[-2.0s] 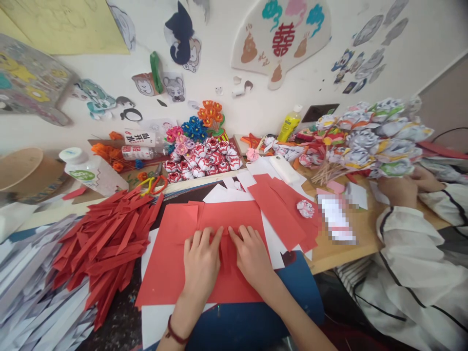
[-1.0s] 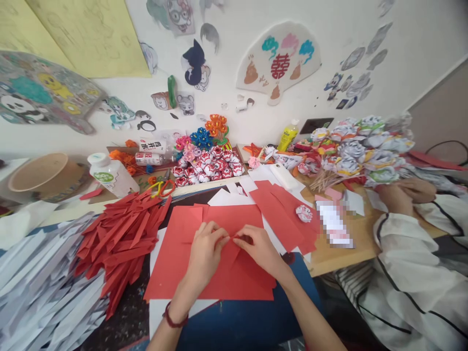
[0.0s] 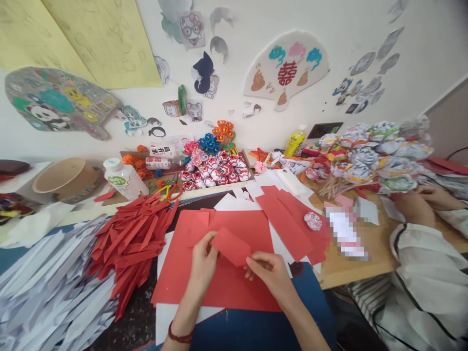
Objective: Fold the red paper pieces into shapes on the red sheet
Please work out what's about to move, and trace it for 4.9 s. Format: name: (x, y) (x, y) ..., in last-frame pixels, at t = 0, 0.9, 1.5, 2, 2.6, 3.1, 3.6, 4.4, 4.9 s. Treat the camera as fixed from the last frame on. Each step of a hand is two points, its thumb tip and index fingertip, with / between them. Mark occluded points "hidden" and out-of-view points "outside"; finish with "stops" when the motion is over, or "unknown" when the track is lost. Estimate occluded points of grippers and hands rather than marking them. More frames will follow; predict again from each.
small red paper piece folded into a pointed strip: (231, 247) (238, 258) (239, 254) stops
left hand: (222, 240)/(225, 243) (230, 243)/(232, 244) (230, 242)/(234, 237) (227, 248)/(234, 234) (225, 249)/(235, 235) (225, 249)/(235, 236) (225, 249)/(235, 236) (226, 251)/(236, 235) (229, 253)/(238, 241)
right hand: (245, 258)/(243, 270) (243, 240)/(242, 241) (247, 239)/(239, 235) (246, 240)/(239, 235) (247, 239)/(238, 236) (245, 240)/(237, 240) (246, 240)/(237, 240) (248, 240)/(237, 239) (252, 245)/(240, 240)

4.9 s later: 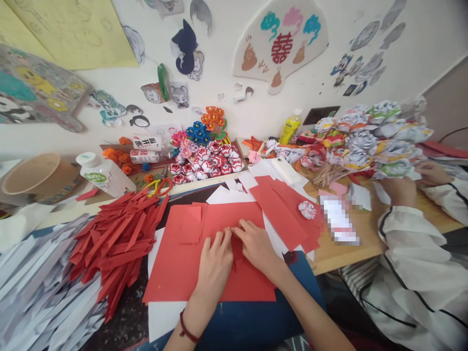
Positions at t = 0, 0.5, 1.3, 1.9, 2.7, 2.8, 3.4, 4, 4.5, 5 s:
small red paper piece folded into a pointed strip: (235, 250) (232, 252) (234, 251) (232, 238) (230, 234) (231, 234) (230, 235) (226, 234) stops
left hand: (222, 247)/(232, 235) (211, 257)/(223, 243) (223, 234)/(222, 236) (220, 235)/(220, 230) (216, 237)/(217, 237) (215, 237)/(217, 236) (215, 236)/(217, 238) (213, 233)/(218, 230) (215, 229)/(219, 226) (216, 229)/(221, 228)
right hand: (246, 238)/(233, 233) (246, 239)/(232, 230) (250, 242)/(236, 235) (241, 224)/(240, 227) (305, 206)/(306, 198) (310, 202)/(317, 192) (316, 195)/(319, 188) (237, 231)/(237, 225) (235, 227)/(231, 225) (237, 226)/(233, 226)

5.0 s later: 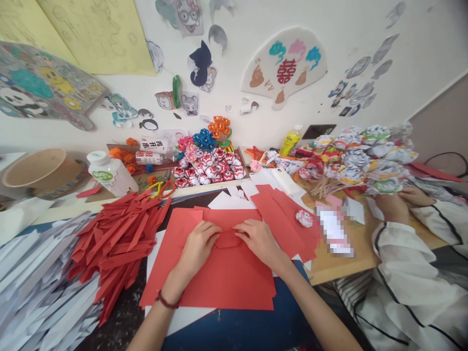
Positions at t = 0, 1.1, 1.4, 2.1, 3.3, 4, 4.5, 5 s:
left hand: (218, 233)/(223, 233) (215, 242)/(224, 236) (216, 243)/(225, 236) (223, 248)/(230, 242) (206, 247)/(212, 241) (211, 244)/(213, 245) (211, 241)/(212, 246) (210, 239)/(211, 246)
right hand: (238, 231)/(235, 231) (241, 238)/(238, 244) (242, 240)/(237, 244) (240, 244)/(231, 236) (235, 242)/(232, 243) (236, 238)/(235, 240) stops

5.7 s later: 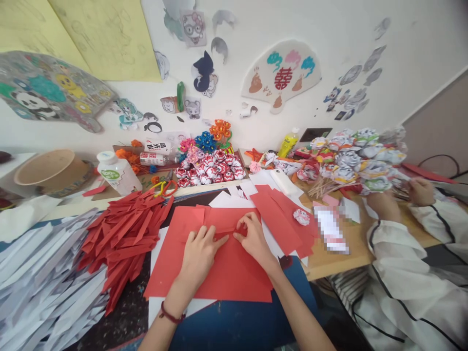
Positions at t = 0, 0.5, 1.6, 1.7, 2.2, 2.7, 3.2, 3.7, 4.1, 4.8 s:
small red paper piece folded into a pointed strip: (226, 233) (220, 234) (226, 236) (227, 235) (227, 239) (220, 247) hidden hidden hidden hidden
small red paper rectangle: (193, 222) (193, 222) (193, 222) (193, 222) (193, 222) (193, 222) (193, 222) (190, 226) (181, 230) (224, 260)
left hand: (210, 244)/(228, 235) (198, 251)/(210, 241) (219, 236)/(220, 238) (217, 238)/(220, 241) (216, 244)/(221, 242) (214, 252)/(216, 256) (146, 237)/(140, 214) (186, 240)/(188, 230) (170, 236)/(172, 226) (208, 261)/(219, 254)
right hand: (238, 233)/(239, 229) (239, 234)/(236, 228) (235, 234)/(235, 237) (237, 233)/(236, 237) (235, 239)/(234, 235) (234, 241)/(230, 250) (235, 230)/(235, 236) (235, 228)/(234, 234) (236, 228)/(234, 234) (233, 251)/(230, 256)

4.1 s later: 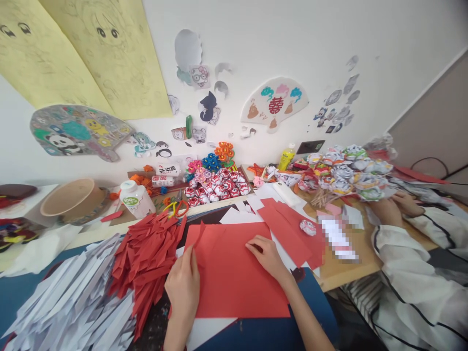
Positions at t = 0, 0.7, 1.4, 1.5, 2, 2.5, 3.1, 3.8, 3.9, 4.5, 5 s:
small red paper rectangle: (197, 249) (239, 275) (238, 268) (240, 268) (241, 268) (242, 267) (242, 267) (238, 273) (238, 270) (245, 260) (247, 261)
left hand: (191, 256)/(191, 245) (227, 277)/(236, 270) (232, 291)/(237, 272) (233, 292)/(238, 272) (239, 296)/(242, 275) (239, 297)/(242, 275) (238, 294)/(243, 273) (226, 305)/(232, 276) (230, 297)/(238, 273) (237, 279)/(237, 266) (242, 264)/(244, 265)
right hand: (249, 243)/(248, 249) (250, 266)/(247, 271) (245, 256)/(240, 254) (251, 259)/(244, 254) (255, 272)/(242, 262) (256, 272)/(242, 262) (255, 271)/(241, 262) (262, 273)/(241, 265) (261, 275)/(240, 269) (281, 262)/(261, 253) (256, 257)/(246, 245)

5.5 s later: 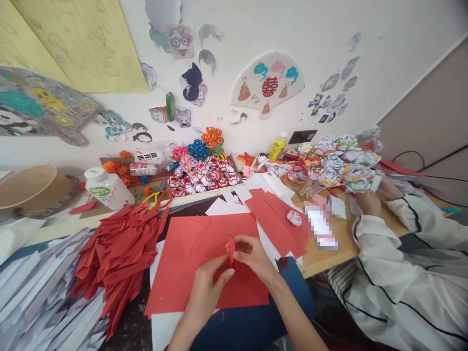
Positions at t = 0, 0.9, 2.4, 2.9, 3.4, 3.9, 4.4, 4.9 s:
small red paper rectangle: (231, 251) (226, 260) (223, 257) (223, 261) (224, 258) (226, 262) (224, 242) (225, 246)
left hand: (232, 268)/(232, 257) (217, 244)/(219, 247) (214, 247)/(223, 237) (205, 260)/(219, 244) (209, 256)/(220, 240) (220, 243)/(219, 249) (206, 246)/(196, 267) (215, 244)/(208, 260)
right hand: (231, 256)/(228, 247) (231, 241)/(232, 248) (234, 243)/(223, 240) (236, 246)/(225, 238) (240, 251)/(227, 240) (234, 249)/(230, 243) (242, 238)/(243, 247) (235, 258)/(240, 267)

